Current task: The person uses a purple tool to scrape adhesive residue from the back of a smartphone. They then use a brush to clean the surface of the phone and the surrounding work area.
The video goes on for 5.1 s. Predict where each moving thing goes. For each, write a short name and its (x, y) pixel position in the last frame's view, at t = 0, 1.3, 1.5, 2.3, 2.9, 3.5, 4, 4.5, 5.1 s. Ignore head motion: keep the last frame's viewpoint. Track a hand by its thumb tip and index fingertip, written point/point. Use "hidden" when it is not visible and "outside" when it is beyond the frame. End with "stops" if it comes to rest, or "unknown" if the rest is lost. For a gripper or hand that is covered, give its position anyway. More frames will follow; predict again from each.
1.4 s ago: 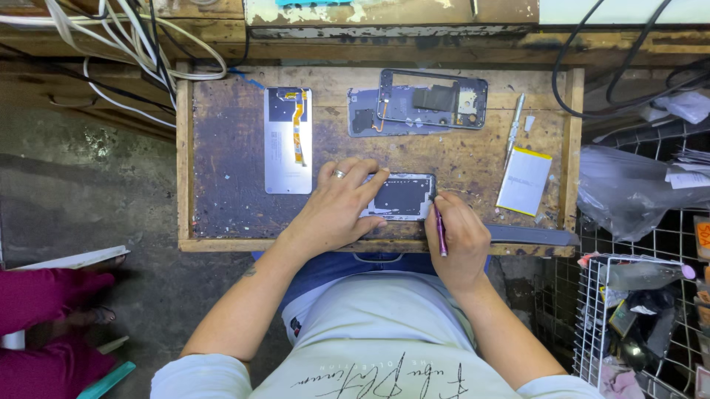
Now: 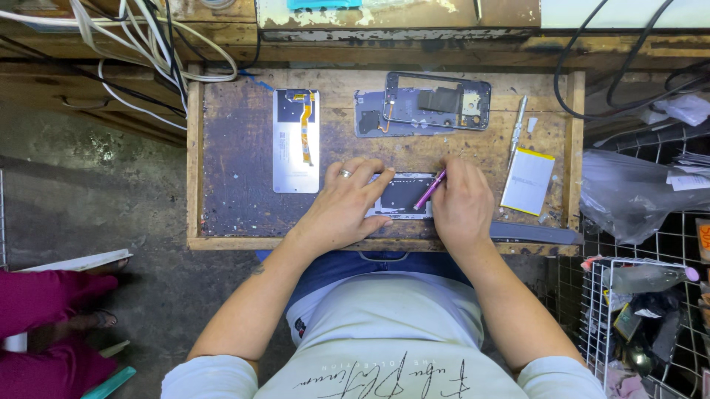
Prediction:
purple scraping tool: (430, 190) (453, 226) (450, 227) (448, 224) (449, 219) (451, 221) (469, 200) (481, 196) (472, 201)
right hand: (446, 181)/(444, 163) (441, 209)/(449, 196) (441, 210)/(449, 199) (438, 207)/(443, 203) (438, 204)/(445, 200) (440, 204)/(446, 198) (446, 192)/(450, 182) (454, 188)/(456, 180) (452, 193)/(456, 187)

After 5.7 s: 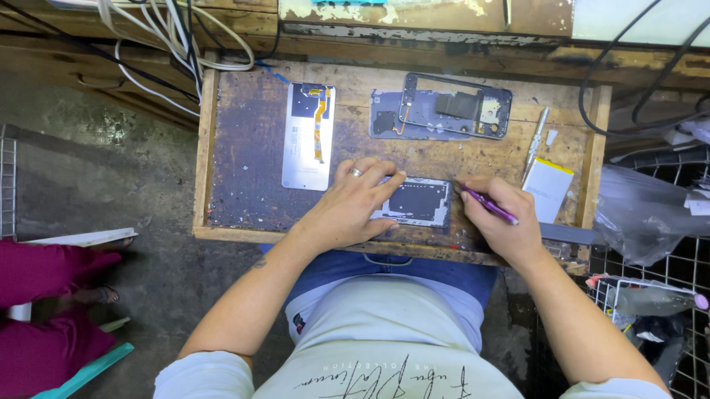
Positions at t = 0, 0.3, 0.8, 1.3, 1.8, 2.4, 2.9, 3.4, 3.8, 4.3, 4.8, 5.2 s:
smartphone chassis with black and silver plate: (403, 201) (404, 201) (404, 201) (402, 202) (402, 220) (396, 222) stops
purple scraping tool: (488, 205) (488, 209) (489, 209) (488, 201) (486, 253) (490, 261) stops
gray utility knife with red tip: (557, 233) (557, 233) (557, 233) (555, 221) (544, 223) stops
left hand: (393, 228)/(404, 177) (393, 229)/(403, 176) (391, 230)/(404, 178) (390, 230)/(402, 178) (387, 247)/(402, 223) (407, 260)/(413, 221) (405, 261)/(409, 223) stops
right hand: (465, 197)/(468, 189) (466, 202)/(470, 194) (465, 200)/(467, 194) (464, 198)/(465, 189) (463, 241)/(463, 224) (471, 247)/(475, 236) (462, 249)/(467, 241) stops

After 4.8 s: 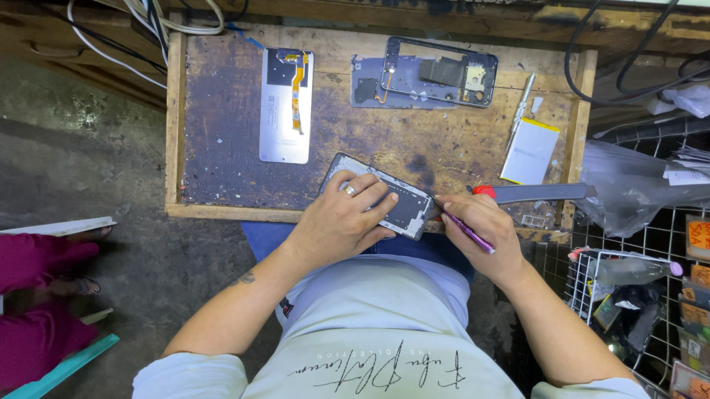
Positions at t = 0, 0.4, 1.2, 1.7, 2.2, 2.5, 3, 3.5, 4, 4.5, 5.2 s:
purple scraping tool: (467, 229) (472, 231) (464, 238) (456, 246) (460, 247) (460, 247) (461, 242) (462, 242) (460, 238) (461, 243) (464, 236)
right hand: (446, 218)/(448, 209) (448, 218)/(452, 211) (443, 226)/(446, 219) (438, 231)/(440, 224) (440, 229)/(445, 224) (441, 230)/(444, 224) (441, 226)/(446, 221) (443, 226)/(446, 221) (439, 225)/(443, 219) (442, 227)/(445, 222) (443, 215)/(447, 207)

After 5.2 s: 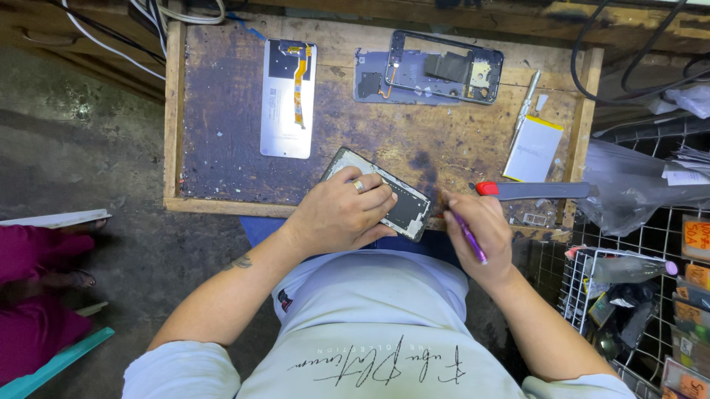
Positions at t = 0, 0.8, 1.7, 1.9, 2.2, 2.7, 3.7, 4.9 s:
purple scraping tool: (466, 234) (443, 222) (465, 238) (464, 237) (463, 235) (466, 233) (456, 223) (417, 195)
right hand: (446, 213)/(450, 205) (432, 211)/(432, 196) (446, 226)/(446, 214) (446, 226)/(445, 212) (445, 225)/(444, 211) (442, 220)/(438, 206) (429, 217)/(425, 204) (400, 195)/(393, 179)

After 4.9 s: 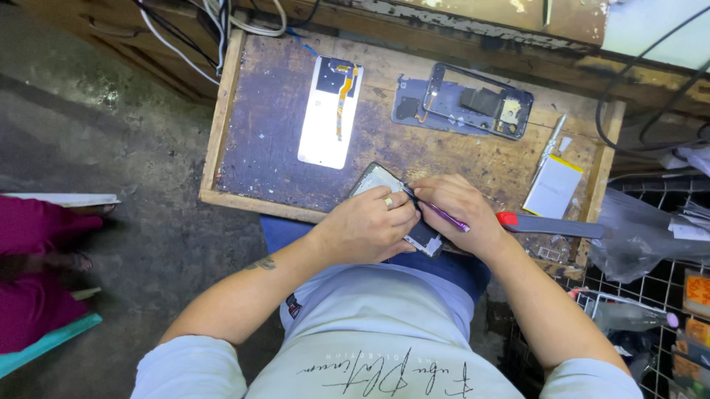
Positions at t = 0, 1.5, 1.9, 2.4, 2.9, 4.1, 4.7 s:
purple scraping tool: (443, 214) (487, 247) (482, 253) (487, 266) (478, 255) (456, 235) (448, 228)
right hand: (426, 212)/(422, 196) (465, 238)/(463, 226) (461, 240)/(459, 226) (464, 249)/(458, 230) (453, 241)/(444, 220) (435, 227)/(424, 206) (421, 217)/(414, 197)

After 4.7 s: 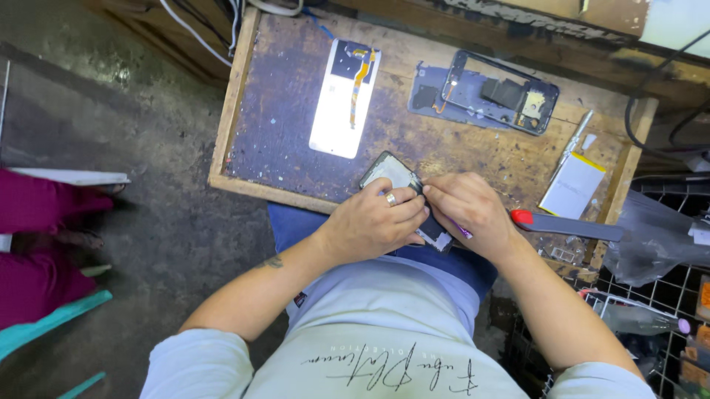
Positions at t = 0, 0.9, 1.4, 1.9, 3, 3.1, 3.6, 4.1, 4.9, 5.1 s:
purple scraping tool: (458, 226) (459, 207) (452, 200) (445, 201) (441, 192) (440, 192) (439, 191) (436, 190) (429, 176) (442, 186)
right hand: (431, 213)/(426, 192) (437, 198)/(437, 188) (428, 193)/(428, 182) (426, 191)/(422, 179) (422, 185)/(418, 172) (420, 185)/(417, 172) (415, 182)/(411, 171) (413, 178)/(408, 166) (408, 167)/(403, 153) (419, 174)/(418, 162)

